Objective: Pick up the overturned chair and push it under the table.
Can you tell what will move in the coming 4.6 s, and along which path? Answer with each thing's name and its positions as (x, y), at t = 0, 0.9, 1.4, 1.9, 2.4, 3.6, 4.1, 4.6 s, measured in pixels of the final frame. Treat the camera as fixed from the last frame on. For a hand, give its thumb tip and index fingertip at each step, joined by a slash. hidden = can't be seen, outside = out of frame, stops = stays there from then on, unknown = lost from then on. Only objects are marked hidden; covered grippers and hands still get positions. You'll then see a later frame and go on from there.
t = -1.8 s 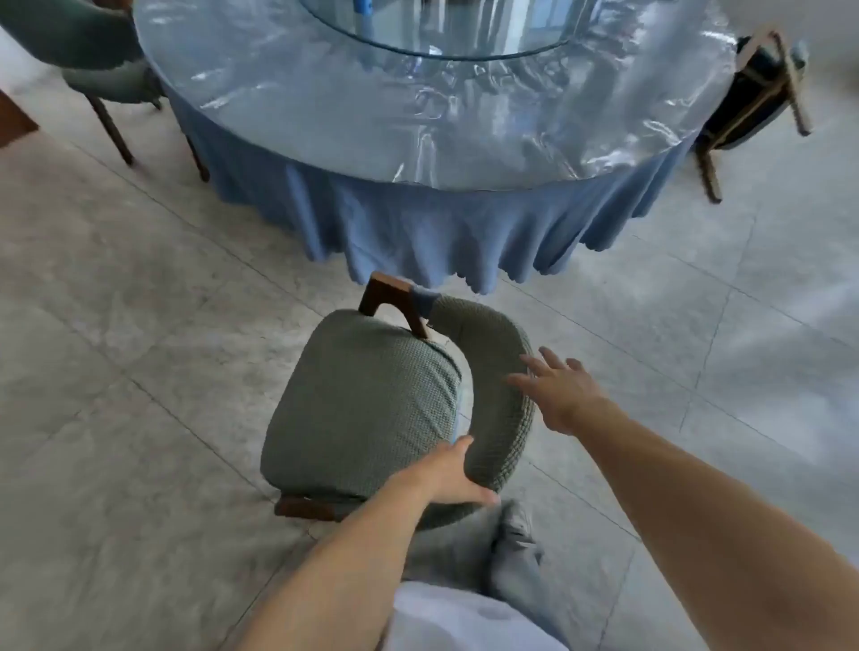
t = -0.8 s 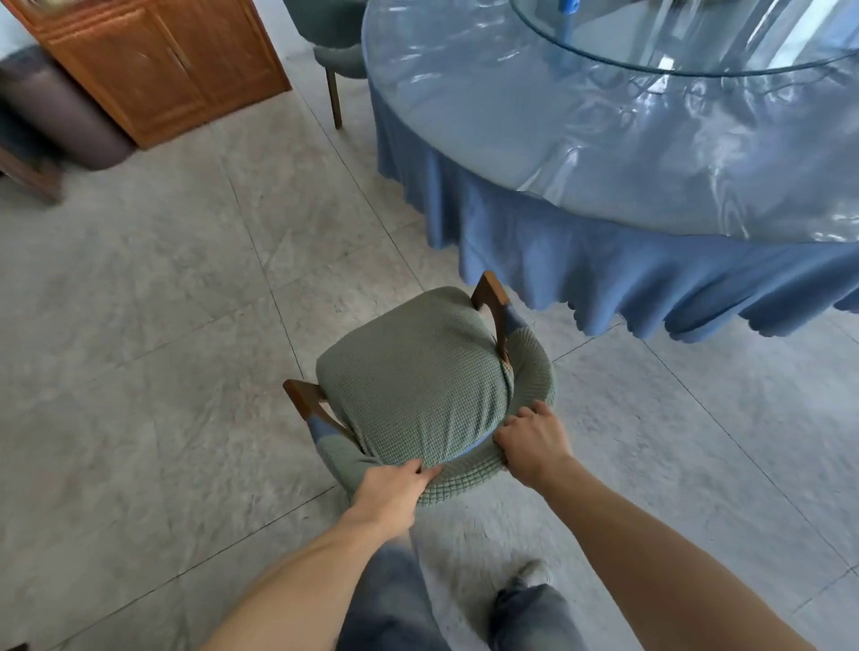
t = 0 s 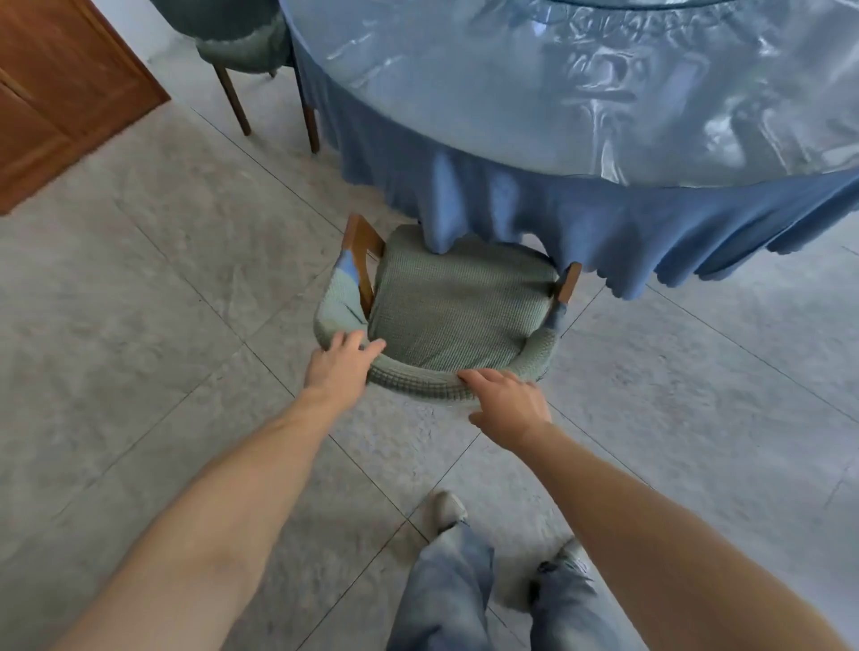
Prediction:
green wooden armchair: (450, 309) (430, 297) (406, 274) stops
left hand: (354, 372)/(372, 340) (313, 332)/(325, 322) (605, 383)/(606, 358) outside outside outside outside outside
right hand: (469, 414)/(460, 372) (399, 396)/(400, 347) (718, 397)/(725, 377) outside outside outside outside outside

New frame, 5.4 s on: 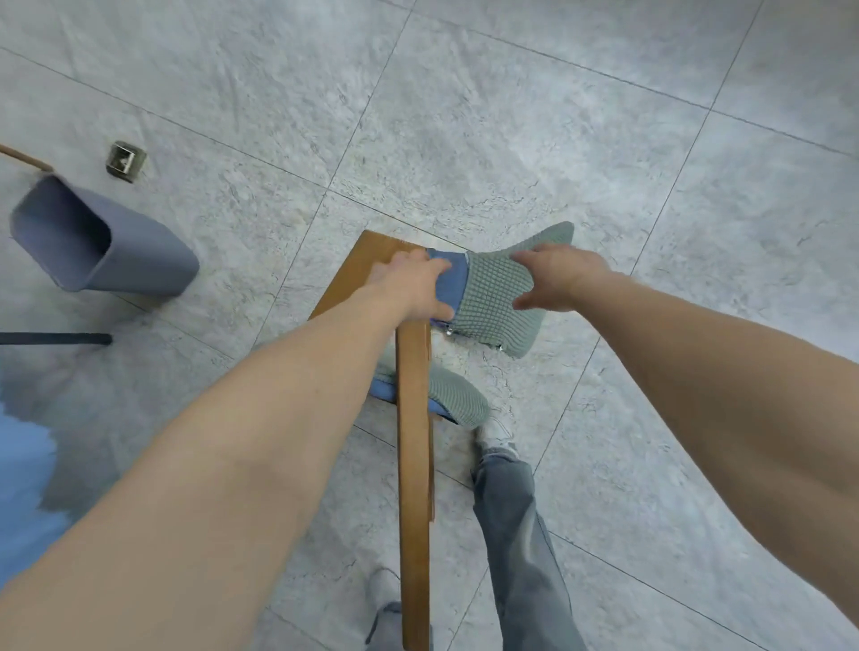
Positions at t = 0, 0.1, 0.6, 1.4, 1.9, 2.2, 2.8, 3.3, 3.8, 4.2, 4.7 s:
green wooden armchair: (436, 336) (436, 339) (443, 351) (366, 507) outside outside outside outside outside outside outside
left hand: (452, 312)/(447, 261) (455, 302)/(450, 252) (461, 295)/(444, 266) (334, 580)/(321, 520) outside outside outside outside outside outside outside
right hand: (510, 306)/(511, 252) (502, 305)/(501, 250) (499, 306)/(506, 264) (412, 629)/(432, 530) outside outside outside outside outside outside outside

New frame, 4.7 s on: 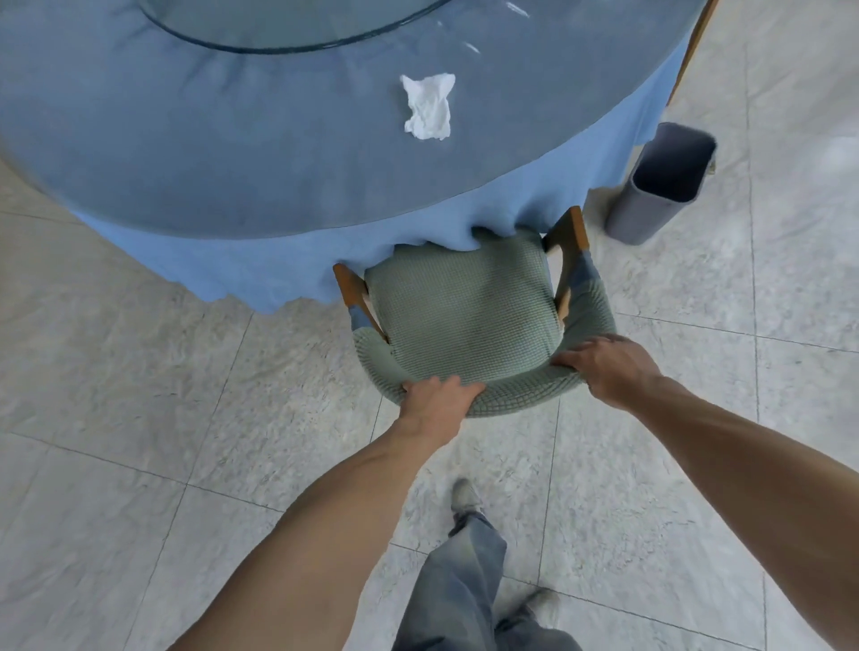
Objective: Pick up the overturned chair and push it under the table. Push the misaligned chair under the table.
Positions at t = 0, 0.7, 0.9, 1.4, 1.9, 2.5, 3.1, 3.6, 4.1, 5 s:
green wooden armchair: (470, 319) outside stops
green wooden armchair: (698, 38) (698, 38) (698, 38) (698, 38) (698, 38) (698, 38) (698, 38) (698, 38) (698, 38) outside
left hand: (439, 400)/(478, 376) (520, 384)/(500, 375) (647, 342)/(608, 328) outside outside outside outside outside outside outside
right hand: (577, 362)/(547, 350) (597, 356)/(583, 326) (704, 336)/(690, 314) outside outside outside outside outside outside outside

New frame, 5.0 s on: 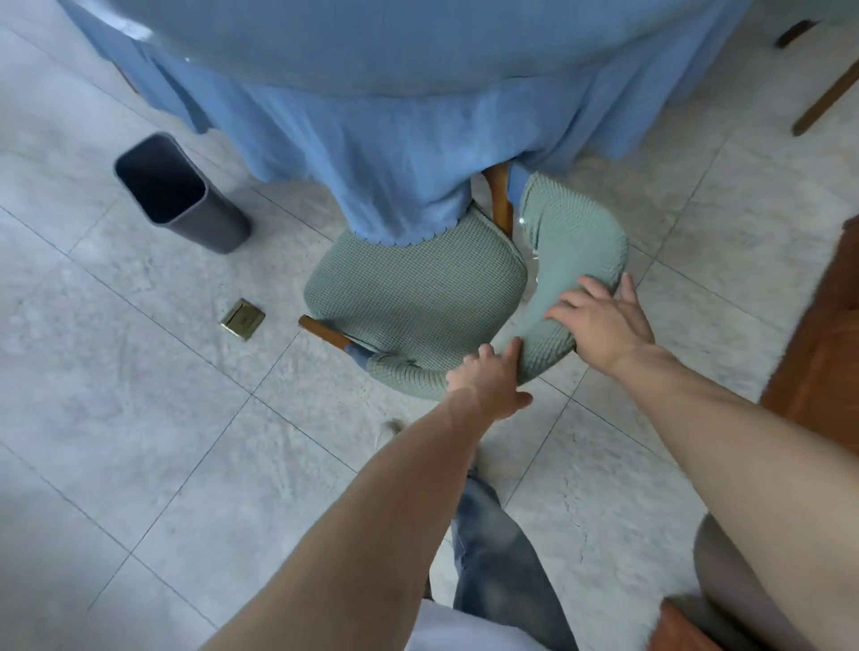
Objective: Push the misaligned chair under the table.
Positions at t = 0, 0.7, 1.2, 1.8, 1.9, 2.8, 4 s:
green wooden armchair: (456, 289) (442, 338) (361, 392) (312, 433) (304, 415) (358, 288) (358, 288)
left hand: (525, 394)/(515, 341) (460, 452)/(491, 413) (271, 517)/(309, 483) (218, 543)/(261, 509) (211, 515)/(253, 486) (448, 383)/(448, 359) (785, 106)/(766, 96)
right hand: (585, 334)/(548, 312) (532, 436)/(522, 415) (340, 537)/(348, 506) (366, 551)/(349, 525) (354, 527)/(337, 504) (512, 384)/(504, 357) outside

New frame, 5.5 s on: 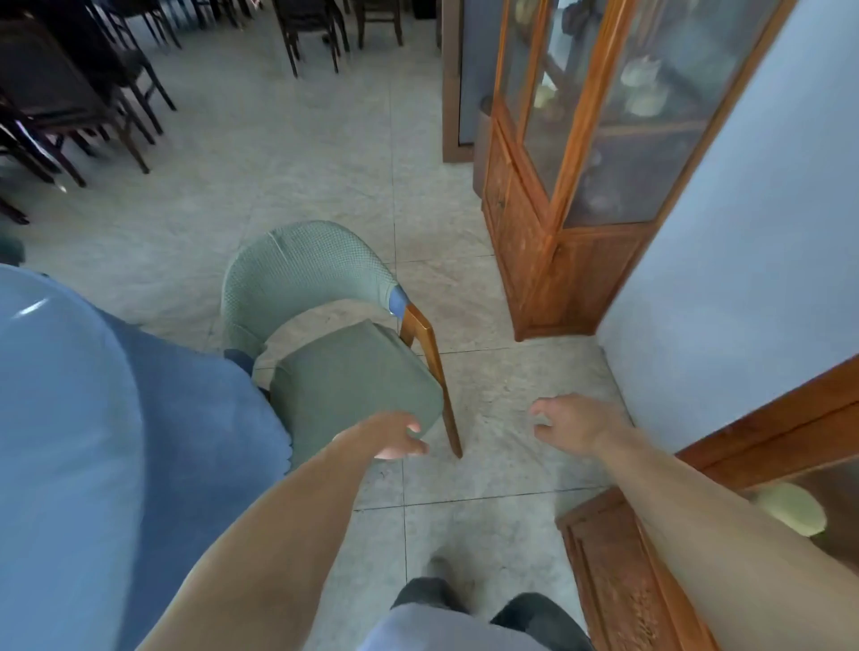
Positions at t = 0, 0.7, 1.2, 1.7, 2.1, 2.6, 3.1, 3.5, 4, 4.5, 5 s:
green wooden armchair: (336, 349) (336, 349) (336, 349) (336, 349) (336, 349) (332, 359) (326, 338) (327, 339) (365, 352) (360, 357) (360, 360)
left hand: (427, 448)/(416, 427) (463, 285)/(448, 288) (387, 254)/(373, 265) (326, 233)/(313, 260) (302, 211)/(297, 252) (317, 233)/(308, 248) (336, 231)/(312, 247) (382, 269)/(357, 271) (451, 326)/(431, 334) (442, 358)/(439, 362) (445, 375)/(424, 383)
right hand: (533, 425)/(531, 410) (530, 245)/(525, 246) (413, 203)/(405, 206) (289, 203)/(272, 217) (263, 235)/(263, 257) (271, 249)/(265, 264) (289, 235)/(280, 244) (348, 242)/(334, 251) (407, 273)/(398, 284) (404, 303)/(403, 320) (387, 314)/(386, 332)

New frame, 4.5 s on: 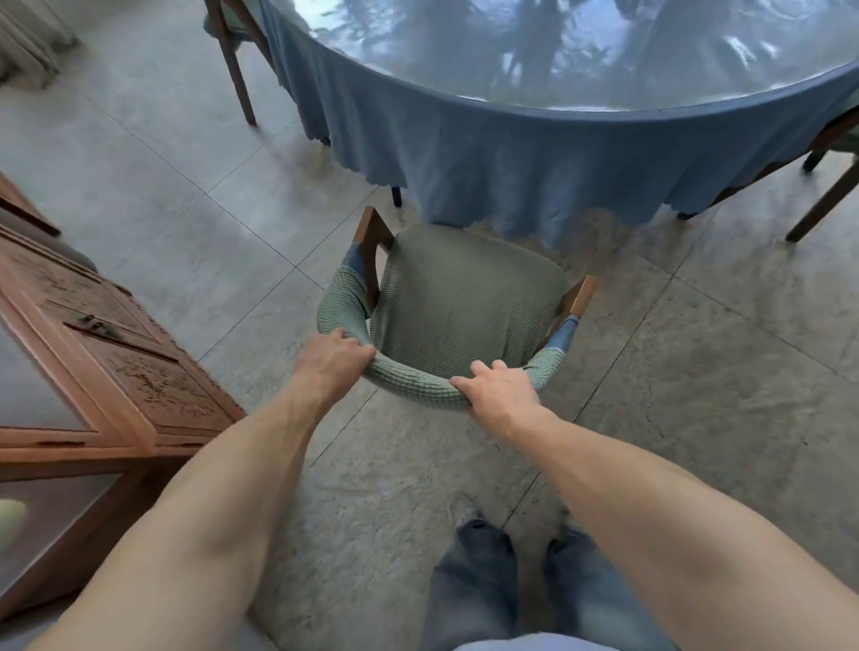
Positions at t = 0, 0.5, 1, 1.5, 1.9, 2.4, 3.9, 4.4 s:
green wooden armchair: (456, 311) (442, 291) (445, 291) (531, 238) stops
left hand: (353, 358)/(360, 358) (340, 348)/(357, 328) (435, 361)/(426, 350) (847, 314)/(816, 308) outside outside outside outside
right hand: (470, 391)/(454, 378) (469, 359)/(451, 345) (524, 362)/(510, 341) outside outside outside outside outside

